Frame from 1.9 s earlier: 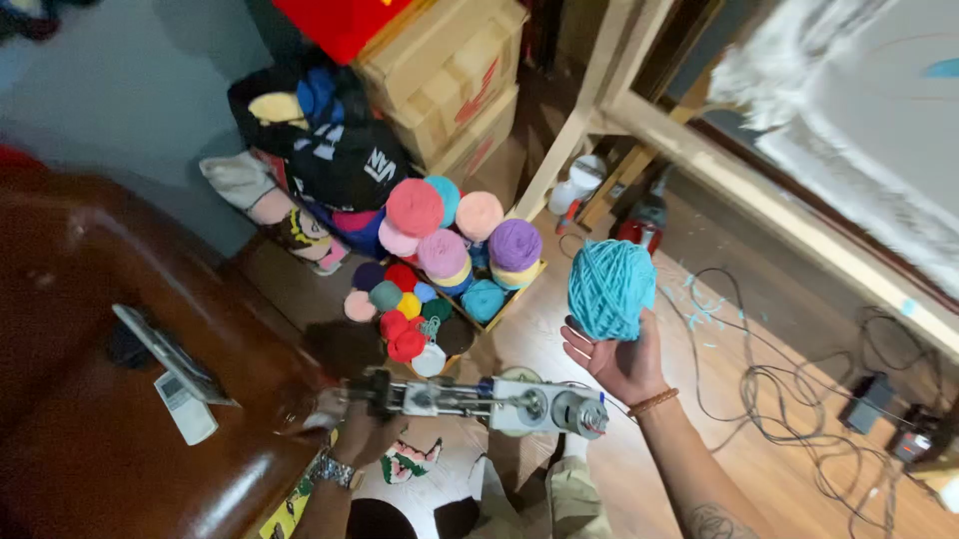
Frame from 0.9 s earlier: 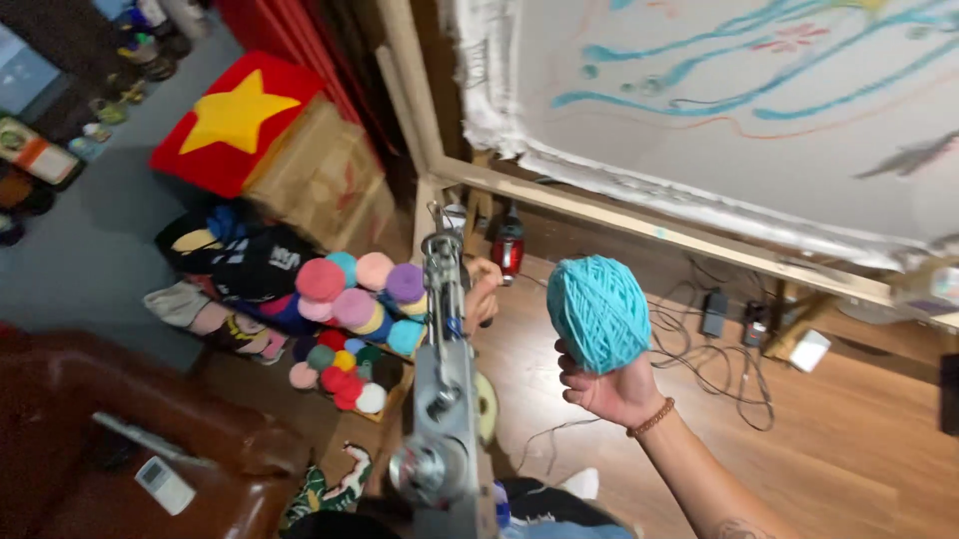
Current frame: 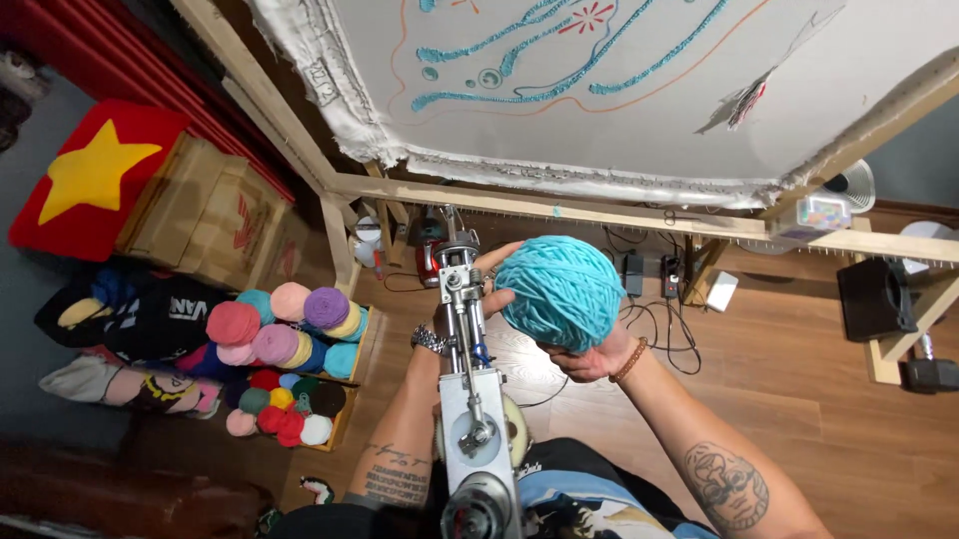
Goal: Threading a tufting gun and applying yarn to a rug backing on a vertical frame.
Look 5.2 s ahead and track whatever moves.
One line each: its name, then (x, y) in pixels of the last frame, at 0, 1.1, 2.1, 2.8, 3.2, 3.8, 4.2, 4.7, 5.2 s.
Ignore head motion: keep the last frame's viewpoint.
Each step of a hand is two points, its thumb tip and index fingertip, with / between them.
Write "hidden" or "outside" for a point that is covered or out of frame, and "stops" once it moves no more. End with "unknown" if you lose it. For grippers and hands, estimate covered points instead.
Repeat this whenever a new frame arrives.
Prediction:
metal tufting gun: (472, 397) (406, 360) (392, 363) (421, 357) (467, 359) (494, 360) (485, 348) stops
turquoise yarn ball: (559, 292) (450, 256) (444, 250) (583, 256) (648, 401) (721, 344) stops
left hand: (517, 296)/(521, 248) (436, 275)/(463, 233) (428, 270)/(445, 226) (488, 266)/(489, 277) (550, 288)/(547, 298) (590, 301)/(583, 307) (578, 294)/(573, 304) (577, 292)/(572, 301) (572, 286)/(565, 297)
right hand: (583, 284)/(543, 334) (562, 252)/(560, 244) (491, 315)/(525, 218) (619, 289)/(642, 247) (652, 405)/(683, 425) (657, 419)/(649, 415) (622, 434)/(615, 449) (726, 437)/(726, 443) outside

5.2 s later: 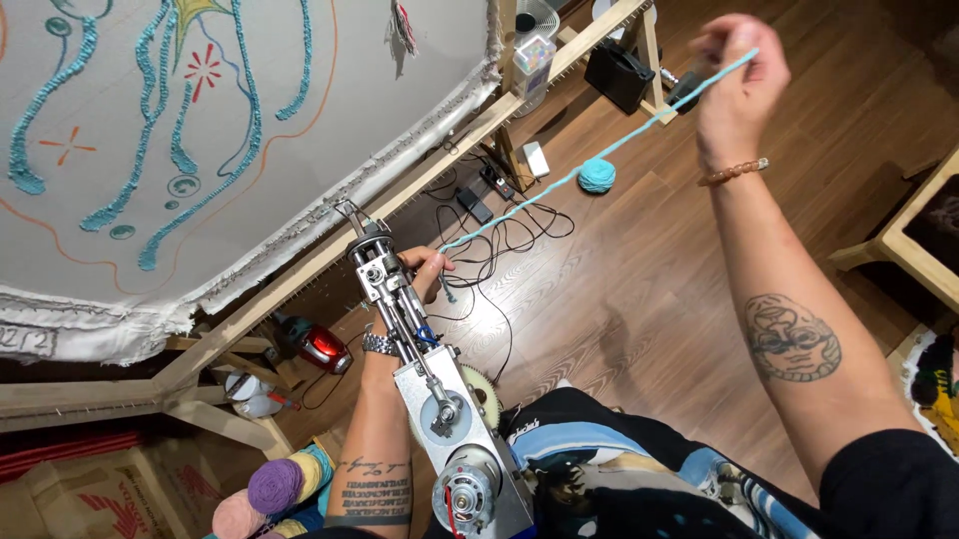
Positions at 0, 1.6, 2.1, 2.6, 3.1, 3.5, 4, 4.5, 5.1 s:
metal tufting gun: (430, 374) (227, 297) (354, 267) (422, 263) (454, 309) (470, 318) (468, 323) (467, 333) (471, 339)
left hand: (442, 256)/(448, 269) (235, 226)/(234, 231) (331, 193)/(329, 198) (406, 191)/(399, 201) (442, 214)/(439, 237) (450, 223)/(452, 248) (454, 219)/(456, 242) (451, 225)/(454, 249) (451, 222)/(453, 221)
right hand: (740, 26)/(720, 28) (819, 323)/(831, 323) unknown

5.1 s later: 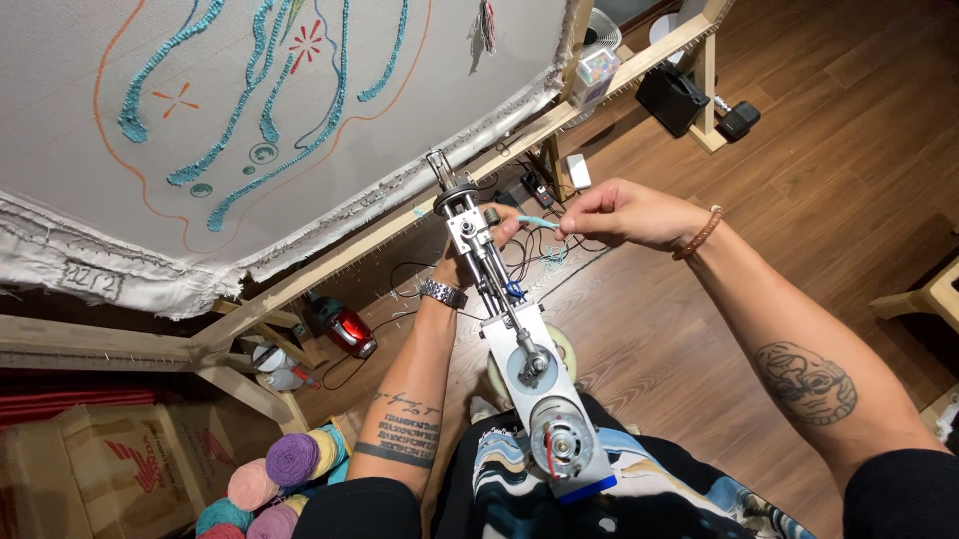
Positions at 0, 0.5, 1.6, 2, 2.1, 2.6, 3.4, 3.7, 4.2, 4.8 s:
metal tufting gun: (518, 332) (503, 349) (494, 359) (484, 361) (483, 360) (479, 354) (484, 350) (483, 350) (483, 347) (477, 352)
left hand: (518, 221)/(518, 220) (516, 222)/(508, 212) (509, 228)/(510, 226) (496, 213)/(509, 193) (489, 208)/(507, 190) (500, 208)/(511, 189) (522, 213)/(526, 197) (517, 210)/(523, 202) (515, 206)/(520, 196) (506, 208)/(516, 203)
right hand: (568, 221)/(562, 240) (574, 203)/(564, 191) (566, 217)/(554, 206) (529, 212)/(522, 200) (532, 213)/(524, 205) (521, 211)/(505, 193) (545, 198)/(535, 190) (562, 184)/(550, 172) (553, 161)/(577, 193) (538, 192)/(535, 174)

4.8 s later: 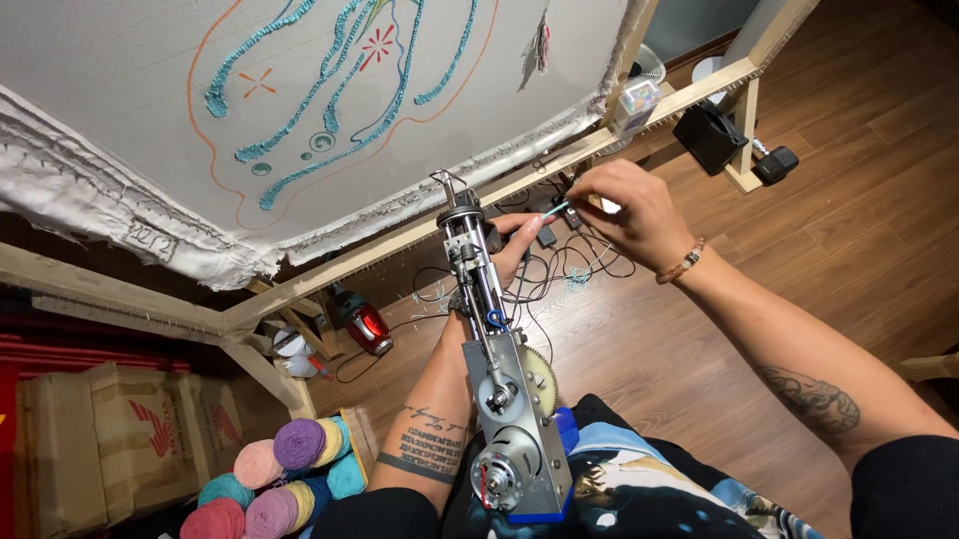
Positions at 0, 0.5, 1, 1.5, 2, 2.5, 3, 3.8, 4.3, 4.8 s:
metal tufting gun: (494, 356) (491, 358) (490, 359) (491, 358) (488, 365) (495, 360) (493, 326) (511, 278) stops
left hand: (540, 221)/(550, 217) (536, 222)/(548, 222) (533, 219)/(546, 227) (531, 217)/(546, 226) (521, 221)/(537, 230) (514, 218)/(526, 242) (470, 216)/(471, 236) (430, 222)/(431, 231) (433, 224)/(432, 241) (438, 228)/(435, 242)
right hand: (574, 208)/(573, 191) (573, 190)/(558, 208) (558, 228)/(562, 224) (571, 178)/(555, 171) (638, 193)/(629, 201) (580, 219)/(569, 213) (542, 234)/(533, 222) (530, 228)/(529, 217) (531, 225)/(529, 217) (533, 218)/(530, 208)

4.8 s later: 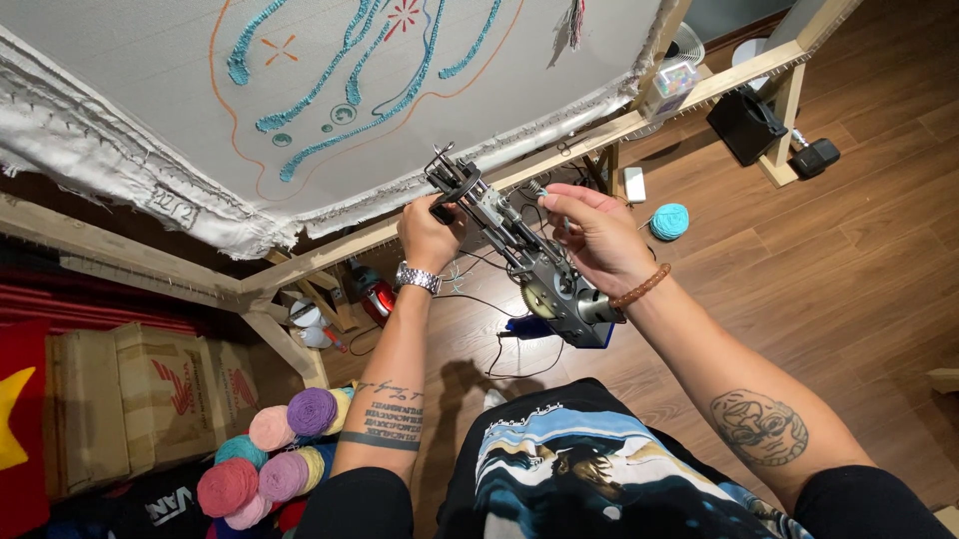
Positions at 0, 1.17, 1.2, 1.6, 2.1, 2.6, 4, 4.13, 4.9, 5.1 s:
metal tufting gun: (527, 262) (533, 262) (533, 262) (535, 264) (539, 264) (537, 264) (540, 264) (541, 261) (529, 290) (505, 286)
left hand: (454, 207)/(450, 221) (458, 210)/(456, 217) (458, 210)/(455, 217) (461, 213)/(461, 219) (466, 213)/(463, 215) (464, 211)/(465, 219) (468, 215)/(470, 220) (470, 215)/(468, 219) (479, 230)/(463, 223) (475, 208)/(468, 201)
right hand: (552, 201)/(549, 191) (556, 200)/(548, 185) (555, 200)/(547, 184) (554, 200)/(550, 188) (556, 206)/(564, 190) (563, 203)/(558, 194) (556, 219)/(554, 193) (554, 210)/(552, 202) (563, 187)/(554, 166) (538, 209)/(534, 200)

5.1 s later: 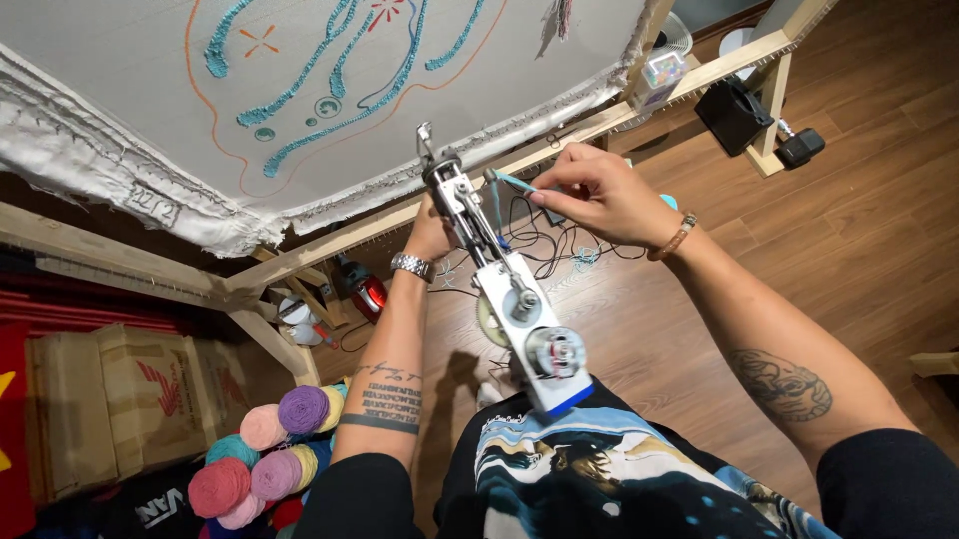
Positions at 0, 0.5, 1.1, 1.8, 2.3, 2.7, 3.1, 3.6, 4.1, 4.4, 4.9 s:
metal tufting gun: (503, 279) (484, 305) (492, 347) (489, 339) (528, 283) (573, 240) (571, 214) (538, 213) (527, 212) (532, 197) (528, 210)
wire threader with yarn tassel: (563, 16) (563, 16) (563, 16) (563, 16) (563, 16) (563, 16) (563, 16) (563, 16) outside outside hidden
left hand: (472, 199)/(465, 192) (491, 212)/(488, 217) (477, 227)/(477, 242) (480, 242)/(497, 220) (515, 176)/(532, 159) (565, 153)/(566, 129) (560, 127)/(562, 100) (511, 113)/(526, 93) (483, 111)/(504, 94) (478, 107)/(505, 82) (437, 69)/(511, 101)
right hand: (539, 201)/(535, 191) (578, 141)/(568, 143) (576, 186)/(569, 195) (515, 217)/(513, 210) (557, 141)/(545, 139) (560, 105)/(547, 87) (558, 114)/(544, 92) outside outside outside (492, 58)/(479, 61)

